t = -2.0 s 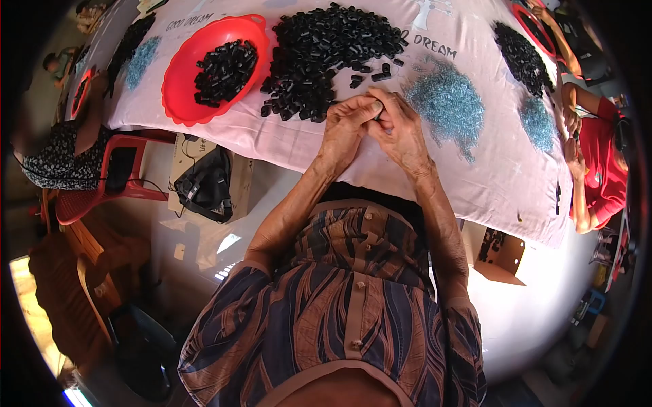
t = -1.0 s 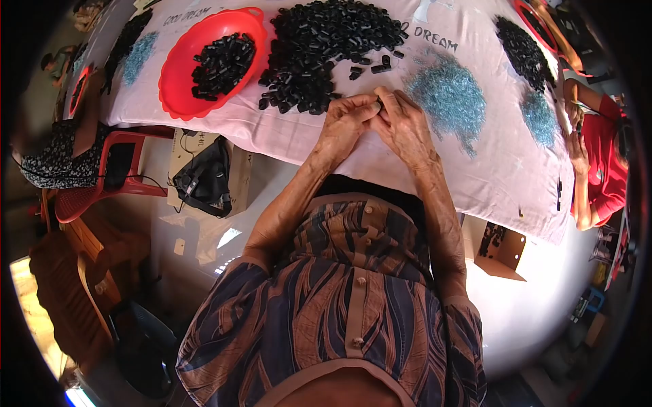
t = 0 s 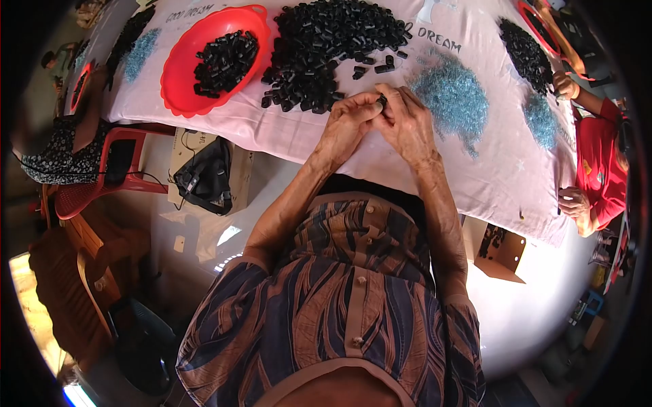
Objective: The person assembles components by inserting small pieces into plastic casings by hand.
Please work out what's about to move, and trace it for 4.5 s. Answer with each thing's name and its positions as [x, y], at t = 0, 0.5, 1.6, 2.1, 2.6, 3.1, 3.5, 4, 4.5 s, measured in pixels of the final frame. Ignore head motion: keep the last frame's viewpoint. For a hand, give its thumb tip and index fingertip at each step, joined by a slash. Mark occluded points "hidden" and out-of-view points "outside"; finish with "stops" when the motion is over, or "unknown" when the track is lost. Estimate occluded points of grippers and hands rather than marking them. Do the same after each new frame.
black plastic casing: [382, 102] [375, 90] [371, 100] [373, 99] [373, 100] [373, 101] [372, 99] [376, 101] [387, 100]
left hand: [378, 105]/[388, 102] [365, 93]/[378, 91] [369, 101]/[378, 105] [362, 96]/[376, 99] [361, 94]/[368, 96] [361, 97]/[367, 96] [361, 96]/[365, 95] [366, 97]/[370, 98] [378, 99]/[385, 98]
right hand: [379, 112]/[383, 87] [376, 101]/[381, 84] [369, 109]/[376, 95] [374, 104]/[374, 86] [368, 112]/[370, 86] [366, 113]/[370, 88] [371, 106]/[374, 84] [364, 116]/[370, 86] [375, 109]/[385, 86]

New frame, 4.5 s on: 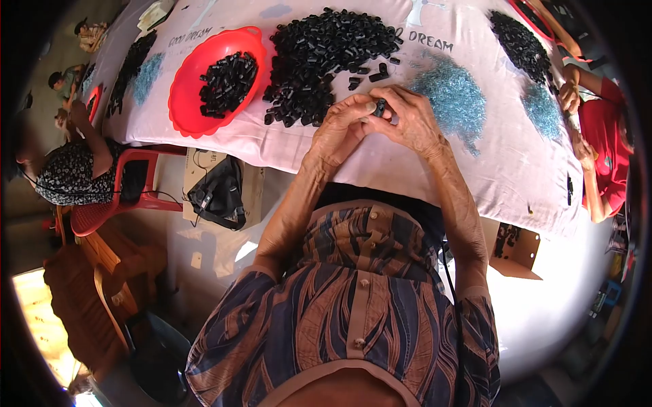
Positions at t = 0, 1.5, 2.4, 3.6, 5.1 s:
black plastic casing: [380, 108] [374, 114] [373, 114] [361, 100] hidden
left hand: [370, 107]/[377, 106] [363, 108]/[370, 109] [362, 109]/[368, 109] [353, 102]/[352, 93] [210, 107]/[205, 101]
right hand: [370, 117]/[377, 94] [367, 121]/[369, 100] [366, 121]/[368, 100] [359, 121]/[366, 88] [382, 93]/[385, 82]

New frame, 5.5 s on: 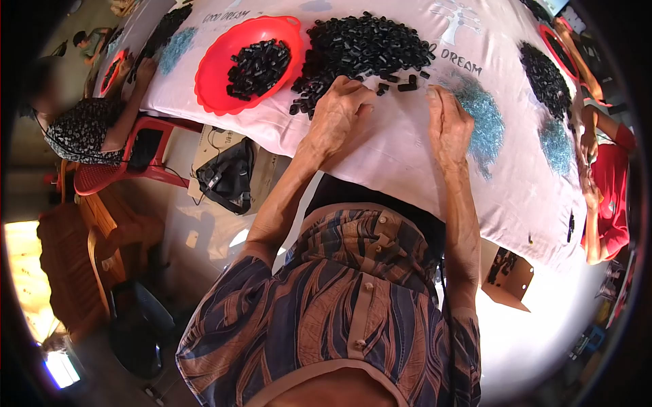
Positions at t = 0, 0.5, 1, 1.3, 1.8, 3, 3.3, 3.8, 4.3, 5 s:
black plastic casing: hidden hidden hidden hidden [412, 130] [399, 107] stops
left hand: [365, 110]/[371, 98] [362, 118]/[371, 106] [362, 110]/[374, 103] [372, 119]/[385, 108] [409, 133]/[410, 126] [391, 107]/[399, 102] [394, 112]/[400, 104] [396, 112]/[400, 102] stops
right hand: [434, 93]/[435, 88] [429, 94]/[431, 91] [430, 95]/[431, 93] [424, 98]/[425, 93] [418, 149]/[424, 145] [417, 115]/[409, 107] [416, 105]/[410, 98] [426, 98]/[422, 94] [417, 105]/[416, 100] [414, 105]/[410, 99]

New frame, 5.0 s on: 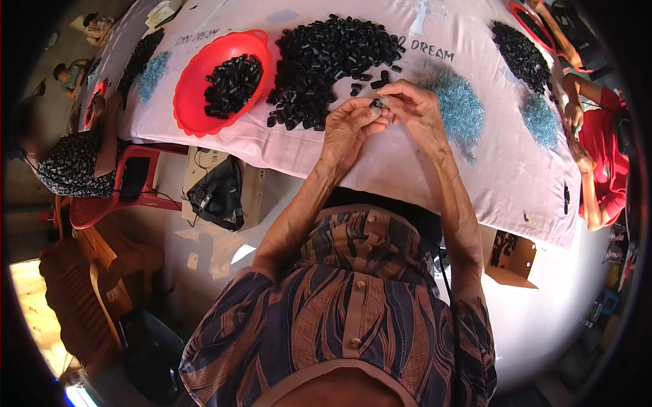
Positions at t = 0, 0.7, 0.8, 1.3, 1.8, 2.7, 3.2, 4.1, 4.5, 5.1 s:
black plastic casing: [376, 104] [377, 107] [377, 107] [373, 106] [365, 116] [355, 116] stops
left hand: [374, 109]/[375, 103] [368, 109]/[376, 106] [369, 109]/[377, 107] [365, 107]/[371, 105] [357, 121]/[366, 115] [348, 119]/[357, 115] stops
right hand: [387, 101]/[382, 96] [385, 103]/[382, 98] [385, 102]/[384, 97] [383, 105]/[378, 98] [396, 92]/[391, 85] [365, 97]/[353, 90] [367, 108]/[360, 95] [367, 100]/[362, 95] [372, 99]/[364, 94] [373, 96]/[365, 93]

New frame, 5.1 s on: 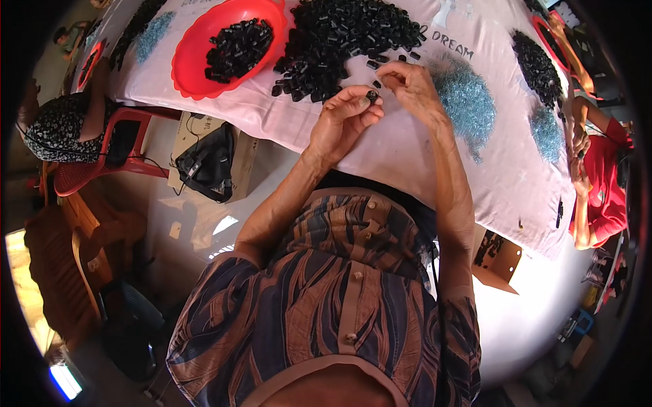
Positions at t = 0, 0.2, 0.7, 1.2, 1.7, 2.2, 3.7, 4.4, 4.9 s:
black plastic casing: [372, 97] [367, 92] [361, 88] [363, 91] [364, 91] [370, 91] hidden [375, 69] [374, 69]
small translucent blue insert: hidden hidden [371, 79] [373, 83] [375, 86] [379, 73] [384, 63] [379, 64] [378, 64]
left hand: [364, 98]/[372, 95] [359, 94]/[368, 91] [352, 90]/[360, 86] [355, 92]/[364, 88] [355, 93]/[364, 89] [363, 96]/[368, 91] unknown
right hand: [389, 78]/[382, 75] [389, 79]/[382, 75] [389, 79]/[379, 74] [382, 90]/[375, 84] [386, 87]/[381, 83] [384, 75]/[377, 66] [392, 64]/[388, 59] [387, 68]/[380, 59] [386, 69]/[377, 59]

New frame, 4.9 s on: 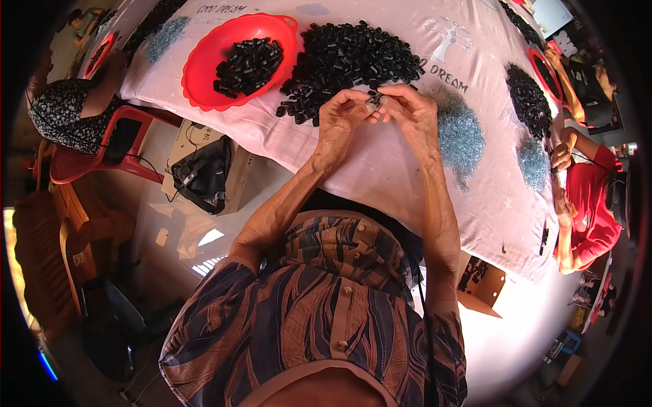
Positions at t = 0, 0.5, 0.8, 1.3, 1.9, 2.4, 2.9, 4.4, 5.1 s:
right hand: [385, 101]/[379, 91] [380, 100]/[375, 91] [381, 100]/[377, 89] [383, 101]/[376, 92] [383, 97]/[378, 92] [383, 98]/[377, 93] [378, 100]/[372, 93] [373, 115]/[374, 93] [379, 106]/[386, 86]

